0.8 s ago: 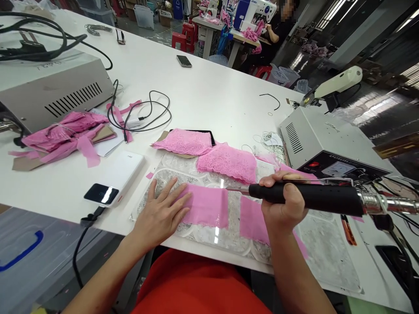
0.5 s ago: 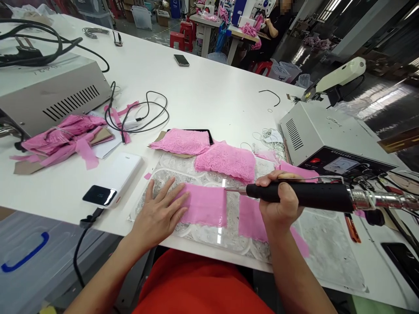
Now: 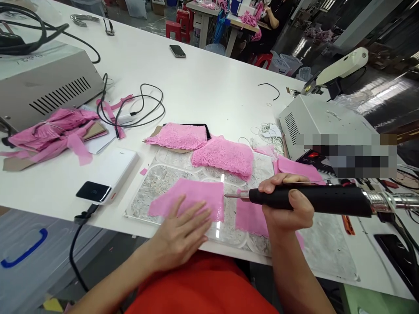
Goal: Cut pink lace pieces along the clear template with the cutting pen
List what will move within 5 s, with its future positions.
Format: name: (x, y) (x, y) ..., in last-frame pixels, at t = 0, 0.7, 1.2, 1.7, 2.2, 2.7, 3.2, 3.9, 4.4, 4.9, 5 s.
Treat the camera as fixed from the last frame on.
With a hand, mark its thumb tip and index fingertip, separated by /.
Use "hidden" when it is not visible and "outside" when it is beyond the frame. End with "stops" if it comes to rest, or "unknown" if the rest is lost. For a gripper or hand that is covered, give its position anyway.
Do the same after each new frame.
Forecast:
black cutting pen with metal tip: (318, 199) (301, 194) (293, 193) (322, 202) (320, 202) (318, 200) (316, 199) (318, 205) (331, 205) (354, 203) (358, 205)
left hand: (204, 232)/(213, 223) (221, 244)/(226, 231) (221, 245)/(226, 231) (219, 245)/(226, 232) (219, 245)/(226, 232) (220, 245)/(226, 232) (220, 246)/(226, 232) (220, 245)/(227, 232) (220, 244)/(228, 233) (251, 231)/(252, 214) (251, 230)/(251, 211)
right hand: (288, 193)/(286, 184) (269, 182)/(271, 177) (262, 181)/(264, 178) (291, 194)/(287, 186) (290, 195)/(287, 186) (287, 194)/(286, 185) (283, 190)/(283, 184) (288, 199)/(285, 191) (299, 197)/(297, 189) (318, 192)/(318, 185) (321, 193)/(321, 186)

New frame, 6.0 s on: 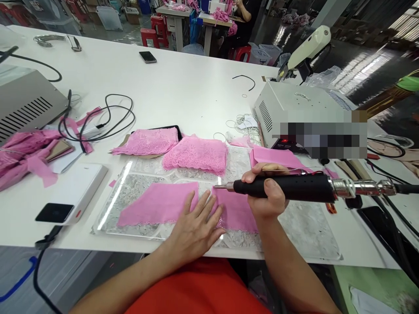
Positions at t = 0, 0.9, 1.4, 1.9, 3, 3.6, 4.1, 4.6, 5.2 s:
black cutting pen with metal tip: (297, 188) (301, 192) (342, 194) (384, 215) (364, 210) (348, 205) (330, 200) (299, 194) (292, 196)
left hand: (224, 228)/(224, 207) (216, 252)/(220, 233) (213, 248)/(220, 236) (232, 224)/(241, 217) (222, 236)/(230, 224) (221, 237)/(227, 224) (220, 239)/(225, 227) (219, 243)/(223, 230) (219, 242)/(222, 229)
right hand: (266, 180)/(265, 172) (274, 188)/(272, 180) (308, 186)/(304, 178) (346, 203)/(343, 192) (328, 199)/(328, 189) (316, 195)/(316, 188) (298, 192)/(298, 186) (270, 186)/(272, 178) (265, 190)/(265, 182)

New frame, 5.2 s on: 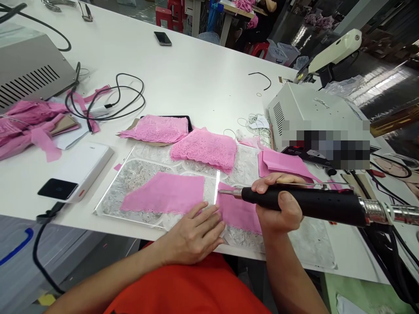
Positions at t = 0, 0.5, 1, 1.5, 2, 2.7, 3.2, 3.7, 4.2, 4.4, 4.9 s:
black cutting pen with metal tip: (310, 202) (316, 207) (312, 212) (311, 213) (406, 260) (384, 252) (381, 248) (378, 242) (408, 273) (404, 271) outside
left hand: (221, 238)/(225, 226) (220, 243)/(224, 232) (219, 242)/(223, 231) (218, 242)/(223, 232) (213, 233)/(223, 226) (274, 263)/(281, 245) stops
right hand: (281, 193)/(281, 184) (288, 199)/(286, 189) (287, 205)/(284, 194) (289, 207)/(286, 196) (399, 250)/(390, 235) (372, 241)/(369, 230) (363, 234)/(367, 225) (367, 229)/(369, 224) (394, 258)/(394, 246) (389, 252)/(389, 243) outside

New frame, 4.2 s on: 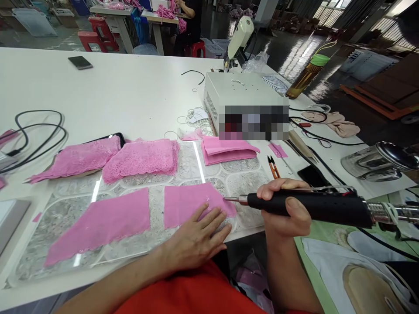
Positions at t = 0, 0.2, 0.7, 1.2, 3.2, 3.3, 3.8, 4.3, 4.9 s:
black cutting pen with metal tip: (314, 206) (312, 205) (336, 217) (332, 216) (282, 214) stops
pink lace piece with backing: (105, 222) (105, 222) (105, 222) (105, 222) (105, 222) (105, 222) (105, 234) (106, 237) (91, 207)
pink lace piece with backing: (196, 204) (196, 204) (196, 204) (196, 204) (129, 217) (119, 223) (96, 237) (90, 244) (60, 215)
left hand: (227, 246)/(231, 227) (228, 246)/(231, 227) (228, 246)/(232, 227) (229, 252)/(236, 231) (89, 205)/(100, 211) (69, 222)/(77, 229) (51, 255)/(60, 255) (50, 272)/(50, 259) (10, 213)/(29, 217)
right hand: (288, 200)/(286, 190) (283, 197)/(283, 190) (308, 211)/(305, 198) (305, 209)/(301, 199) (209, 243)/(211, 232) (183, 222)/(186, 218) (144, 234)/(140, 228) (151, 234)/(142, 235) (112, 178)/(128, 181)

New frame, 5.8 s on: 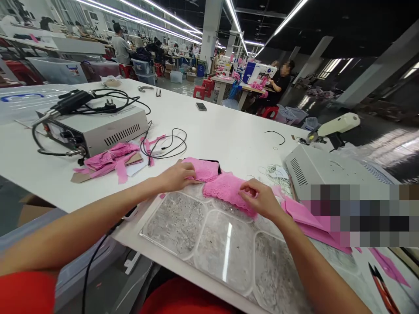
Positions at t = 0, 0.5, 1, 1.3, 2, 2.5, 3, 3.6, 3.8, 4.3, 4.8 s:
left hand: (194, 180)/(195, 181) (216, 193)/(218, 189) (243, 202)/(244, 201) (242, 202)/(244, 202) (242, 203)/(244, 202) (232, 190)/(237, 191) (215, 193)/(221, 189) (213, 191)/(218, 189) (214, 194)/(217, 190) (218, 192)/(216, 193) (217, 189)/(216, 192)
right hand: (240, 191)/(241, 192) (247, 202)/(245, 204) (248, 204)/(245, 205) (245, 204)/(244, 205) (247, 203)/(246, 205) (247, 244)/(255, 251) (220, 192)/(217, 193) stops

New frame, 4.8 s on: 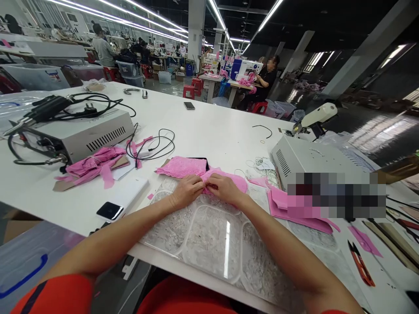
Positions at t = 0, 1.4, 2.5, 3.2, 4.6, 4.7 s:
sheer pink lace piece: (225, 181) (225, 181) (225, 181) (224, 184) (199, 230) (201, 232)
left hand: (204, 186)/(204, 188) (203, 184)/(202, 188) (201, 187)/(201, 187) (208, 185)/(207, 188) (172, 210)/(183, 212) (186, 197)/(193, 195)
right hand: (208, 186)/(205, 188) (208, 186)/(206, 187) (208, 229)/(209, 230) (236, 193)/(235, 200) (222, 222)/(215, 221) (218, 201)/(215, 199)

